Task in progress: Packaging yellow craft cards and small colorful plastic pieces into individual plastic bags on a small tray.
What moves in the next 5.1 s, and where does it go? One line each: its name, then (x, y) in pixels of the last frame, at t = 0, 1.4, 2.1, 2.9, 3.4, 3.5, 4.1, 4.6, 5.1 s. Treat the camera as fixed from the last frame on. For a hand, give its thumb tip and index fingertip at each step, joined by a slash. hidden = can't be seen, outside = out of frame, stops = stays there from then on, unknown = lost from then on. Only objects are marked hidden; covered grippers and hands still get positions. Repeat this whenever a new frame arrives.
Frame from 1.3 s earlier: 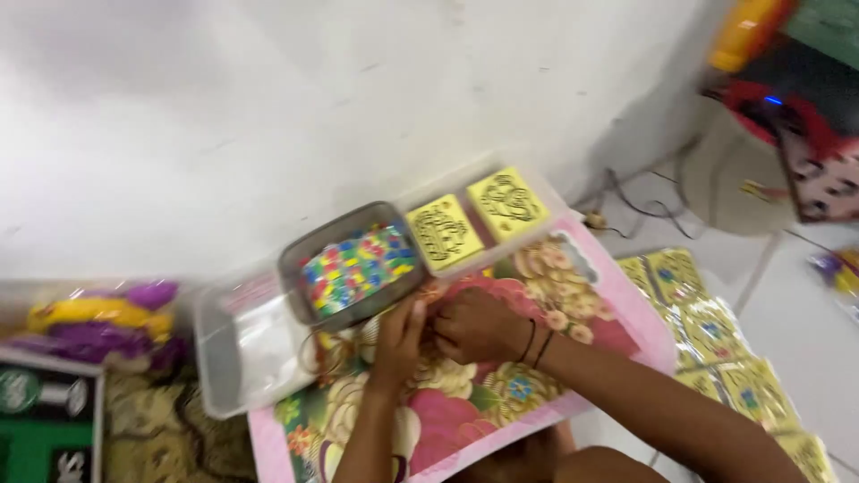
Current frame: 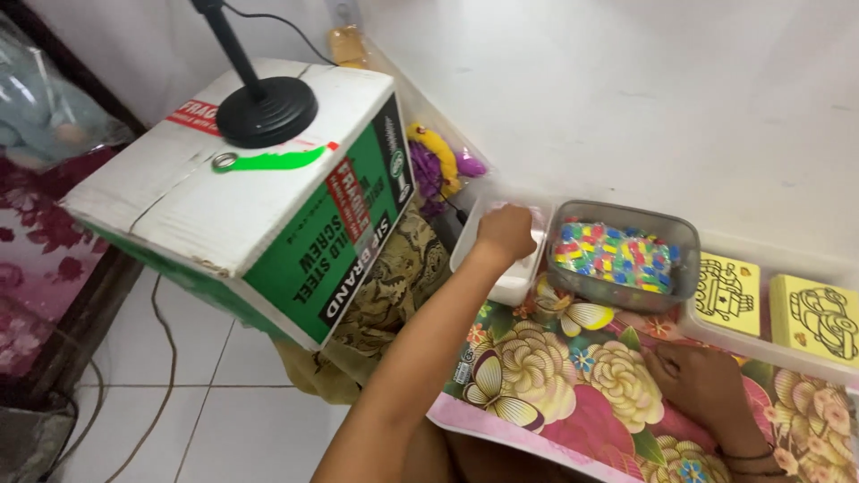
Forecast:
clear plastic bag: (515, 262) (658, 296) (678, 376) (694, 370) (677, 371) (676, 372) (681, 365) (697, 370) (685, 377)
left hand: (519, 239)/(517, 235) (636, 318)/(647, 307) (665, 409)/(674, 381) (669, 373)/(671, 347) (655, 360)/(654, 368) (658, 359)/(653, 368) (655, 355)/(628, 369) (660, 363)/(654, 355) (653, 357)/(654, 356)
right hand: (651, 357)/(672, 374) (689, 356)/(683, 368) (724, 376)/(712, 377) (766, 368)/(752, 363) (737, 372)/(726, 379) (730, 372)/(718, 372) (752, 375)/(746, 380) (784, 371)/(761, 359) (769, 387)/(746, 380)

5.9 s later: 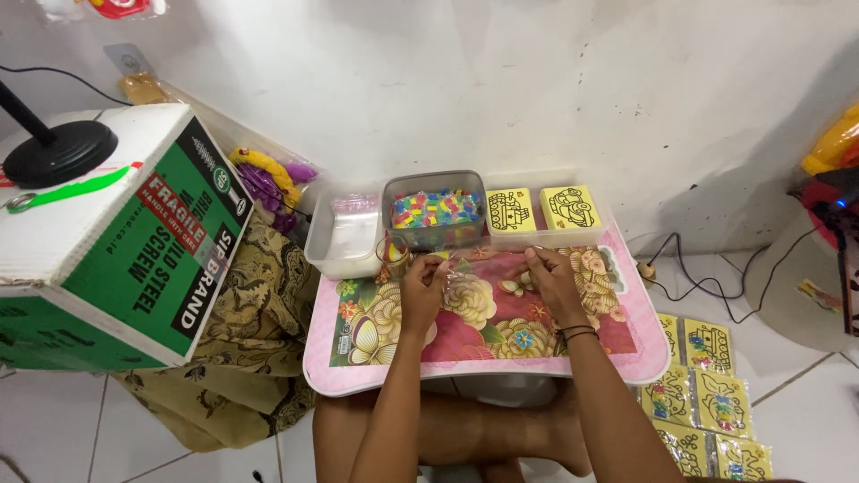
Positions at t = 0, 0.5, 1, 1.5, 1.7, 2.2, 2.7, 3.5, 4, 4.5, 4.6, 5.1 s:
left hand: (445, 264)/(447, 264) (440, 267)/(446, 252) (438, 268)/(439, 242) (447, 269)/(434, 248) (446, 267)/(437, 250) (446, 270)/(444, 255) (447, 274)/(449, 266) (448, 274)/(447, 275) (449, 275)/(449, 277) (451, 274)/(450, 277) (451, 275)/(450, 277) (454, 276)/(456, 289)

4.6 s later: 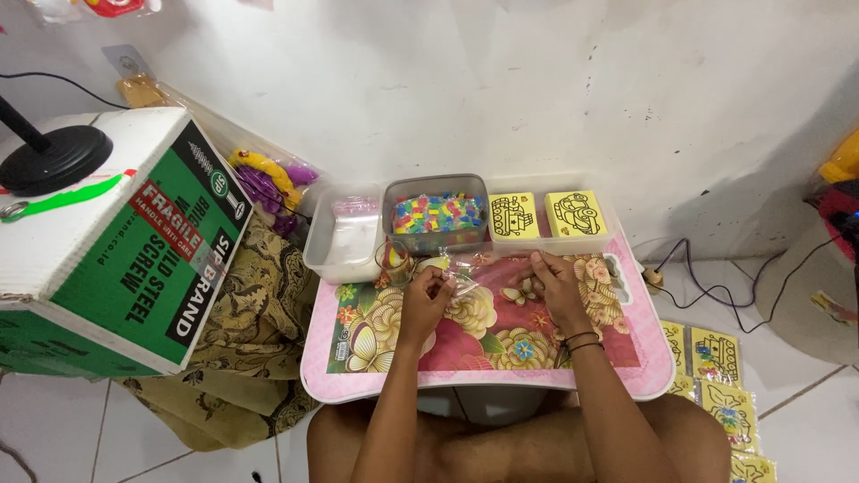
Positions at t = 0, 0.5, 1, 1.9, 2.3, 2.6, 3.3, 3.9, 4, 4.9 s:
yellow card with car drawing: (574, 213) (574, 213) (574, 213) (574, 213) (574, 213) (574, 213) (574, 213) (578, 201) (579, 201) (544, 242)
left hand: (453, 283)/(451, 285) (456, 285)/(457, 298) (459, 281)/(460, 301) (458, 282)/(460, 279) (457, 271)/(457, 273) (458, 277)/(458, 274) (452, 273)/(453, 273) (449, 275)/(450, 274) stops
right hand: (536, 252)/(517, 251) (536, 256)/(516, 256) (529, 259)/(510, 259) (526, 261)/(506, 257) (539, 265)/(521, 269) (532, 261)/(513, 247) (585, 239)/(580, 231) (548, 213)/(560, 221) (554, 219)/(558, 221) (576, 240)/(560, 235)

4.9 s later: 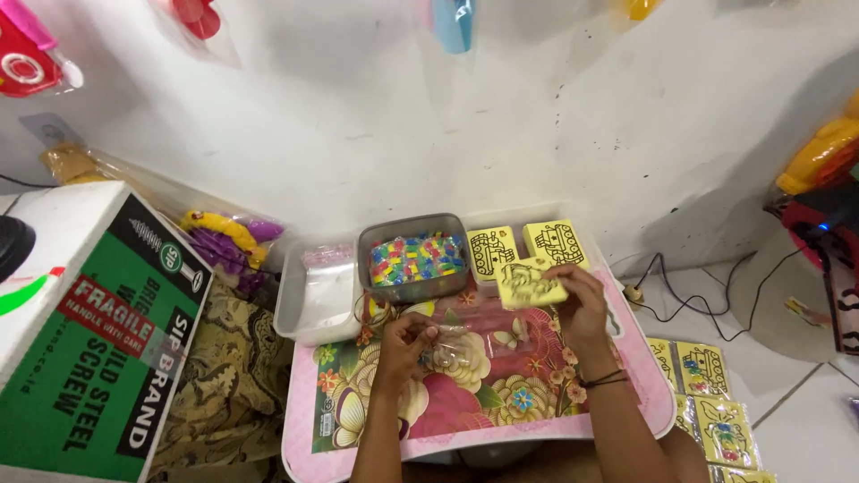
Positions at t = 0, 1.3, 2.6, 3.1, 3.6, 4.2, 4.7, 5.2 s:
clear plastic bag: (470, 338) (468, 329) (467, 324) (465, 324) (471, 327) (483, 330) (483, 323) (480, 320)
yellow card with car drawing: (530, 283) (541, 301) (531, 310) (530, 314) (520, 319) (508, 329) (480, 323) (474, 319)
right hand: (562, 279)/(545, 274) (559, 305)/(561, 287) (550, 306)/(548, 290) (545, 307)/(545, 296) (532, 311)/(531, 307) (507, 328)/(520, 297) (520, 315)/(516, 297) (514, 317)/(513, 303)

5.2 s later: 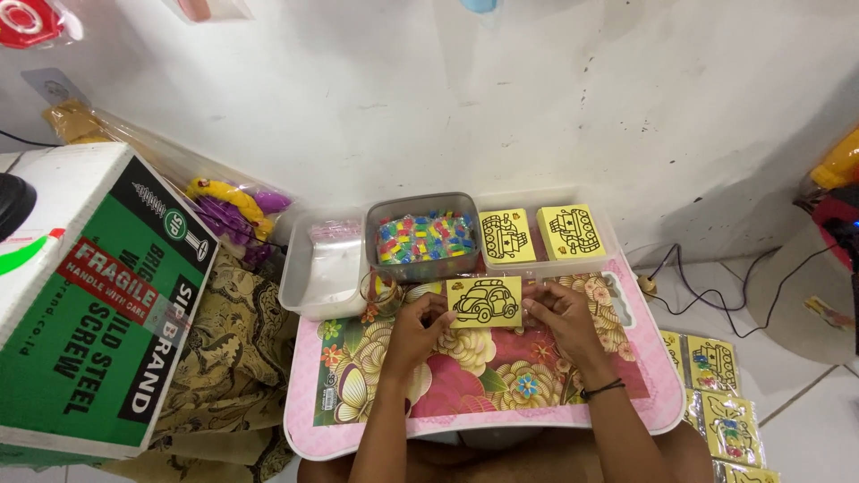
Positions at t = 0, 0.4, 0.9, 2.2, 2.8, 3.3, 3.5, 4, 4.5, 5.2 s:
yellow card with car drawing: (485, 302) (473, 306) (478, 313) (479, 305) (475, 307) (474, 305) (472, 304) (475, 306) (474, 306) (466, 301)
left hand: (455, 314)/(454, 312) (459, 315)/(450, 292) (465, 322)/(461, 308) (456, 308)/(453, 327) (454, 308)/(453, 329) (452, 306)/(447, 329) (447, 302)/(445, 326) (456, 303)/(452, 326) (455, 310)/(454, 326) (445, 301)/(441, 325)
right hand: (526, 302)/(525, 288) (525, 308)/(516, 297) (509, 317)/(510, 312) (514, 307)/(516, 291) (516, 307)/(510, 294) (535, 287)/(525, 276) (540, 285)/(528, 289) (520, 303)/(515, 292) (515, 304)/(506, 292) (530, 290)/(526, 294)

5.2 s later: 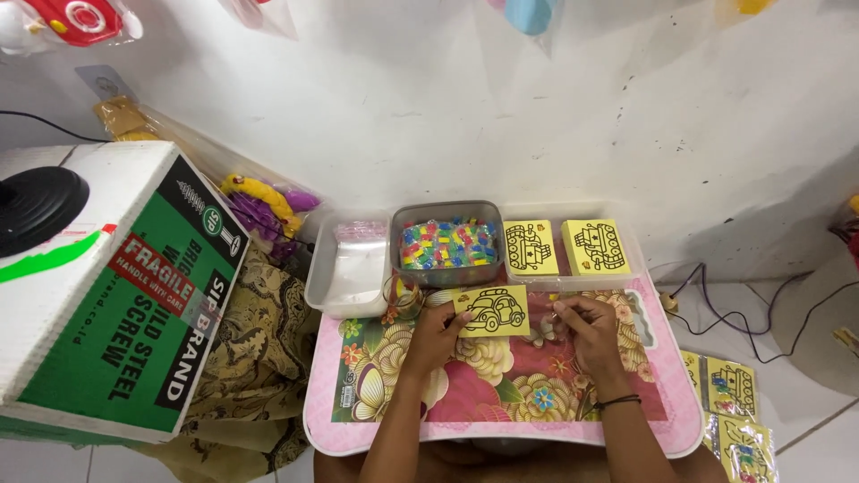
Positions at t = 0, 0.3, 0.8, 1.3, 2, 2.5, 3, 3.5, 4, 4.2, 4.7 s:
left hand: (471, 310)/(466, 334) (465, 315)/(474, 311) (465, 313)/(475, 315) (466, 312)/(476, 316) (467, 311)/(471, 328) (465, 312)/(472, 325) (461, 308)/(471, 316) (460, 310)/(472, 318) (469, 307)/(459, 333) (466, 305)/(466, 325) (464, 305)/(474, 311)
right hand: (556, 304)/(552, 307) (558, 302)/(556, 305) (559, 302)/(563, 305) (542, 319)/(555, 323) (544, 316)/(560, 318) (549, 314)/(559, 311) (547, 313)/(545, 319) (567, 307)/(569, 307) (494, 240)/(491, 232) (476, 253)/(466, 252) (463, 257)/(463, 247)

